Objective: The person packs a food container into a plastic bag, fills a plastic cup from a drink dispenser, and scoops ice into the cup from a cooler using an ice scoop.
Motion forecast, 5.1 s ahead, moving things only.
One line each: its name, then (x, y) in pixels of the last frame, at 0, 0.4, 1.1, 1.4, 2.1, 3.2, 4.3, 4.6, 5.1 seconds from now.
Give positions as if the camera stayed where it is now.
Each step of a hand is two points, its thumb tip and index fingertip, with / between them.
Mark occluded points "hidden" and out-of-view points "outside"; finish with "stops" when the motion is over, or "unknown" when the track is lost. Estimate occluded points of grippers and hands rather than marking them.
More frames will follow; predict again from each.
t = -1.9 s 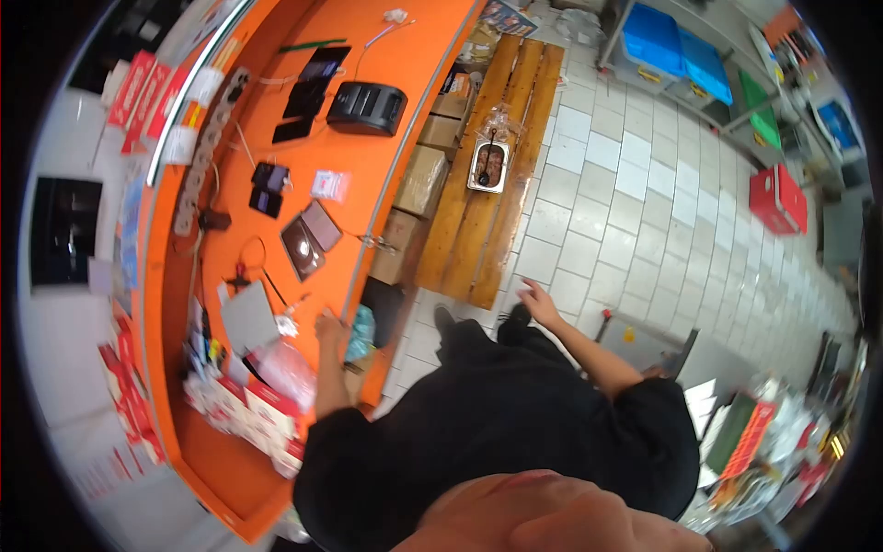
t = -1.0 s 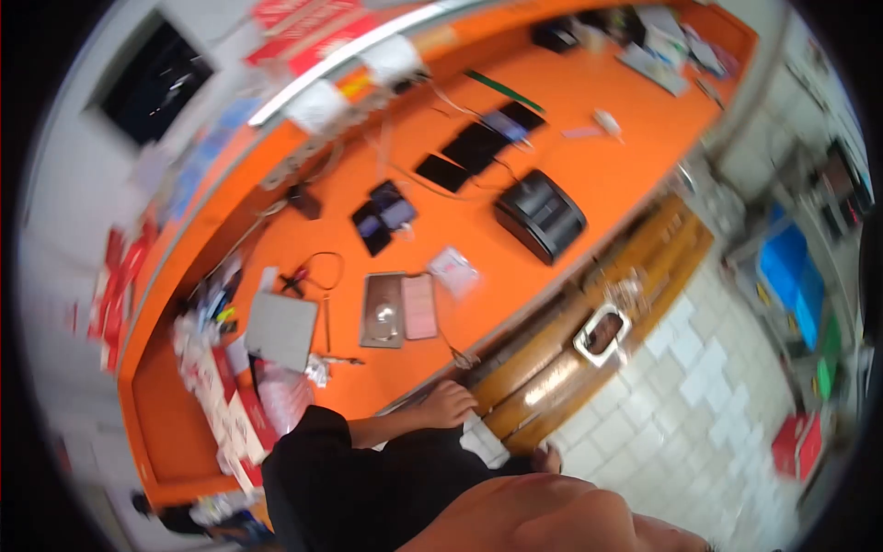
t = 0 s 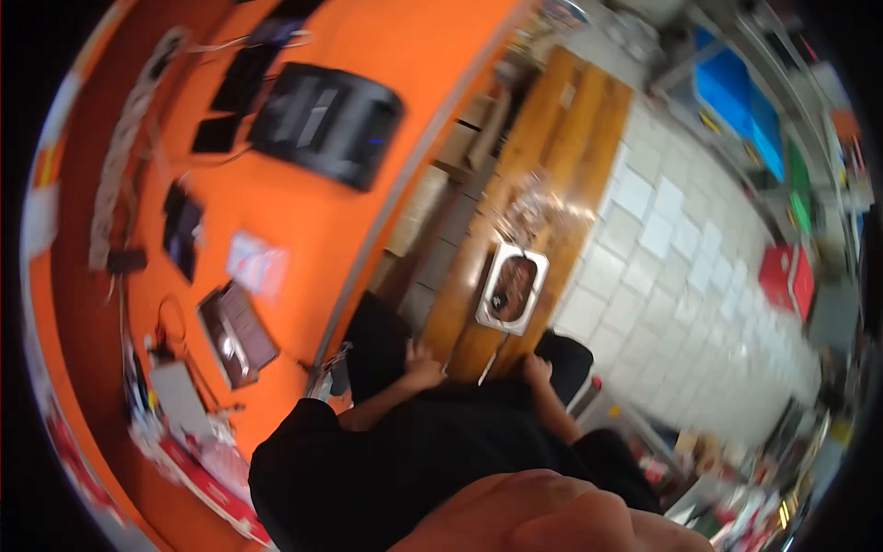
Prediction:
pack of small zip bags with printed label: (257, 264) (257, 264) (273, 259) (268, 283) (278, 294) (249, 288) (275, 282) stops
small bunch of clear zip bags: hidden hidden hidden hidden hidden hidden (423, 348) (505, 349) (489, 350)
left hand: (447, 378)/(436, 359) (412, 334)/(410, 332) (251, 241)/(238, 241) (248, 245)/(244, 246) (262, 292)/(247, 280) (289, 321)/(259, 307) (416, 378)/(408, 359) outside outside/(301, 548)
right hand: (514, 371)/(529, 360) (530, 316)/(545, 294) (400, 355)/(387, 342) (290, 309)/(284, 303) (291, 306)/(285, 299) (288, 296)/(274, 296) (407, 354)/(407, 304) (502, 352)/(507, 310) (478, 361)/(485, 324)

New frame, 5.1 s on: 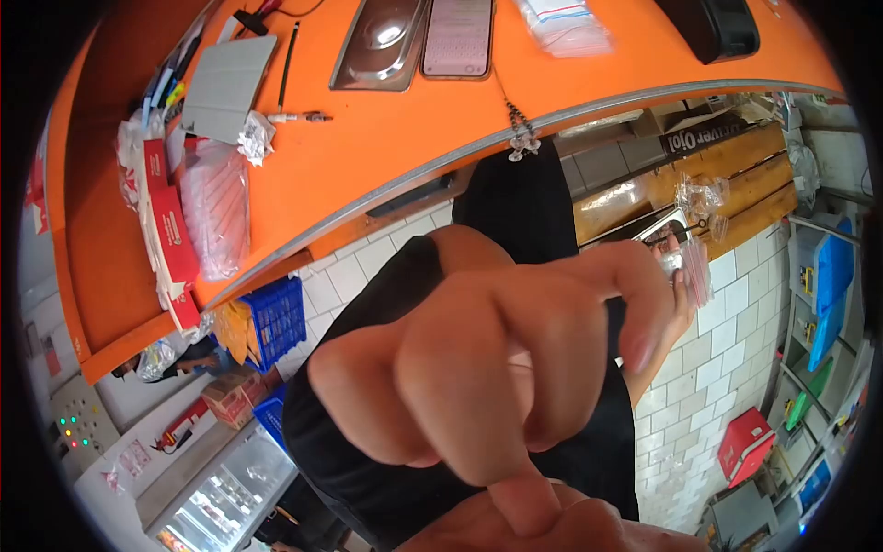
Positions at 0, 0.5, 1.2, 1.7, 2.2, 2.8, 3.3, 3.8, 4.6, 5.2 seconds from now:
small bunch of clear zip bags: (687, 269) (644, 234) (648, 242) (660, 259) (646, 288) (675, 304) (674, 320) (658, 263) (645, 279) (672, 297)
left hand: (490, 511)/(446, 445) (421, 411)/(347, 361) (468, 399)/(374, 355) (647, 290)/(670, 281) (645, 261)/(661, 259) (663, 304)/(679, 285) (665, 298)/(665, 290) (654, 266)/(648, 254) (630, 274)/(624, 269) (645, 281)/(644, 278)
right hand: (679, 270)/(693, 245) (646, 223)/(658, 198) (646, 233)/(653, 211) (662, 252)/(663, 226) (649, 292)/(652, 262) (681, 308)/(692, 288) (675, 303)/(682, 296) (647, 253)/(647, 248) (635, 273)/(637, 281) (673, 290)/(676, 272)

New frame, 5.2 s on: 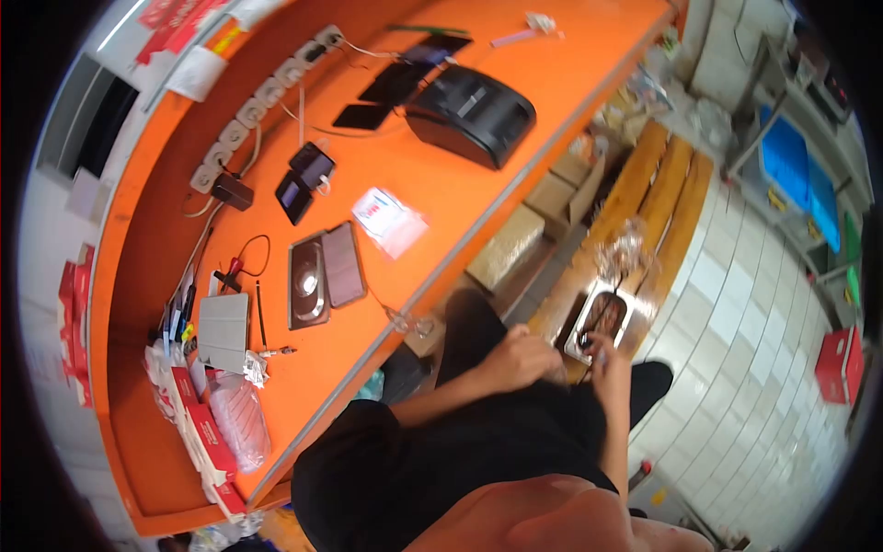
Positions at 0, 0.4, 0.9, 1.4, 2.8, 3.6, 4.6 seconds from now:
small bunch of clear zip bags: (602, 359) (657, 360) (653, 314) (650, 316) hidden hidden (593, 212)
single clear zip bag: (555, 370) (531, 328) (523, 290) (494, 288) (479, 273) (478, 259) (507, 186)
left hand: (552, 366)/(550, 365) (528, 335)/(529, 326) (524, 293)/(523, 285) (499, 274)/(497, 274) (473, 246)/(472, 253) (475, 238)/(477, 243) (480, 167)/(503, 177)
right hand: (598, 353)/(593, 338) (655, 348)/(655, 348) (654, 308)/(653, 307) (651, 311)/(651, 308) (686, 185)/(662, 203) unknown

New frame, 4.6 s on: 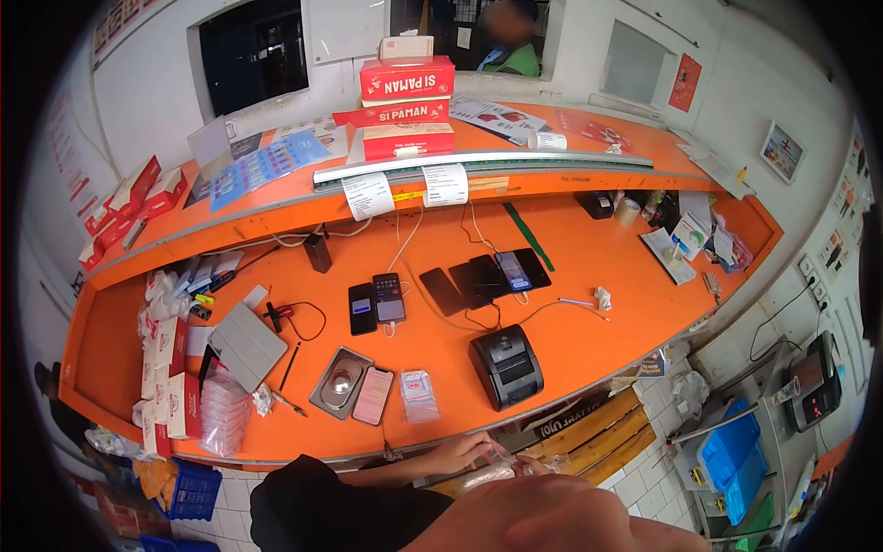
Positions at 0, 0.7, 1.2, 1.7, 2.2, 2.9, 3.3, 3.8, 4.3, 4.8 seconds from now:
small bunch of clear zip bags: (528, 466) (537, 467) (517, 487) (514, 495) (502, 492) (497, 493) (477, 502) (496, 498) (544, 501) (533, 489)
single clear zip bag: (494, 457) (498, 461) (499, 471) (508, 484) hidden hidden hidden (485, 484) (401, 500) (466, 542)
left hand: (489, 444)/(495, 449) (495, 452)/(498, 455) (499, 463)/(489, 463) (510, 484)/(504, 482) (497, 476)/(490, 473) (479, 497)/(486, 464) (472, 501)/(489, 477) (487, 489)/(499, 475) (418, 514)/(415, 496) outside
right hand: (511, 467)/(515, 463) (513, 476)/(524, 467) (497, 489)/(519, 467) (494, 491)/(508, 479) (484, 487)/(489, 488) (484, 489)/(485, 485) (466, 499)/(467, 494) (489, 491)/(493, 483) (533, 499)/(549, 490) (530, 487)/(535, 477)

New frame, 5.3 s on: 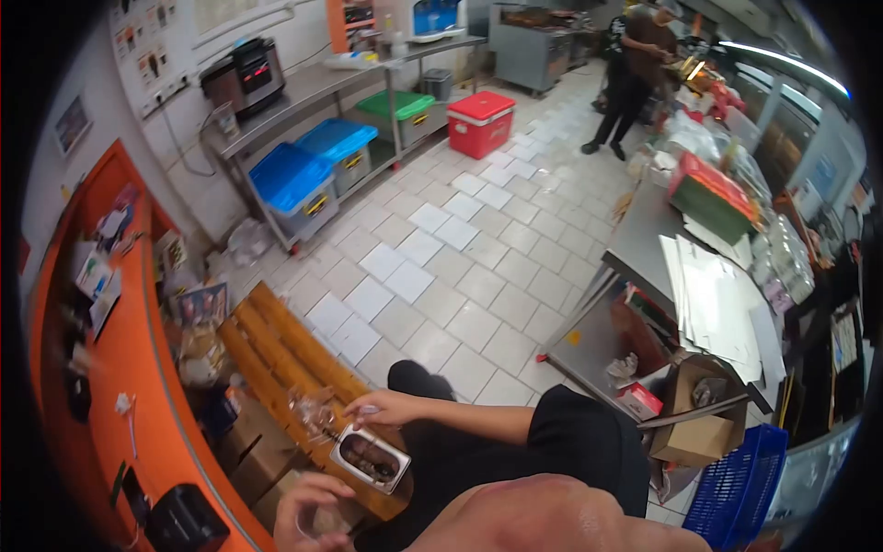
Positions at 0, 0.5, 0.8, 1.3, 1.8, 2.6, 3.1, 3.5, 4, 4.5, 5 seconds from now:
small bunch of clear zip bags: (367, 410) (597, 388) (618, 464) (505, 509) (475, 489) (320, 421) (329, 484) (346, 500) (370, 505) (375, 496) (363, 407)
single clear zip bag: (320, 520) (332, 442) (394, 528) (344, 541) (281, 468) (278, 465) hidden hidden hidden hidden (329, 516)
left hand: (333, 529)/(325, 493) (438, 419)/(438, 401) (537, 512)/(502, 521) outside (292, 473)/(285, 458) (304, 474)/(282, 450) (335, 486)/(315, 477) (350, 500)/(329, 497) (356, 509)/(343, 500) (362, 492)/(352, 481) (337, 509)/(315, 505)
right hand: (363, 422)/(345, 416) (536, 458)/(581, 448) (552, 537)/(582, 545) (519, 539)/(550, 550) (498, 541)/(561, 539) (307, 432)/(292, 425) (344, 478)/(320, 486) (360, 493)/(330, 504) (381, 508)/(363, 515) (384, 500)/(371, 500) (355, 416)/(352, 409)

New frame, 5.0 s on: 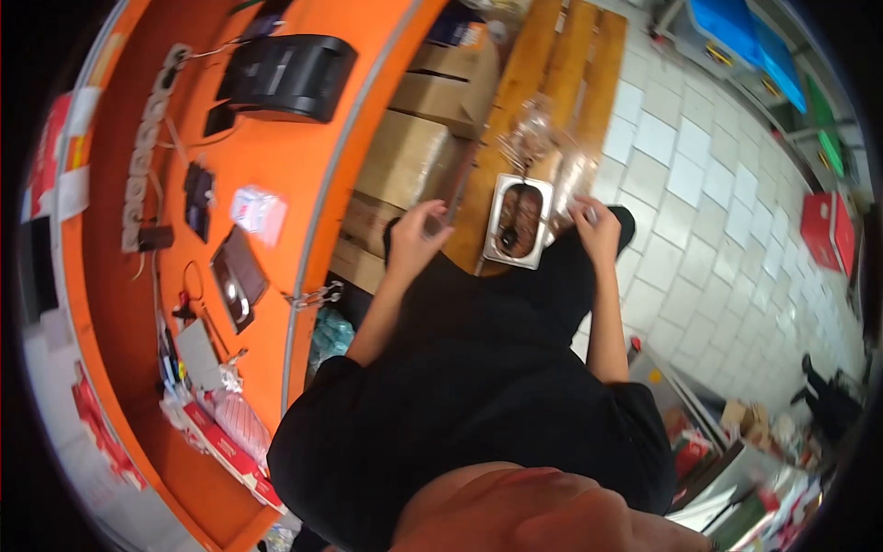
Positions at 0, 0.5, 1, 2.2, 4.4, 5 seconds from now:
small bunch of clear zip bags: (588, 214) (538, 170) hidden hidden (622, 164) (395, 416)
single clear zip bag: (433, 224) (435, 250) (470, 266) (480, 220) hidden hidden
black long-handled spoon: (516, 213) (518, 211) (520, 229) (555, 203) (538, 237) hidden
left hand: (448, 228)/(440, 204) (447, 249)/(441, 227) (482, 275)/(479, 254) (489, 227)/(488, 216) (396, 198)/(364, 178) (391, 429)/(329, 402)
right hand: (574, 207)/(579, 199) (519, 175)/(538, 169) (516, 230)/(531, 231) (539, 221)/(566, 217) (598, 160)/(594, 142) (392, 434)/(369, 410)

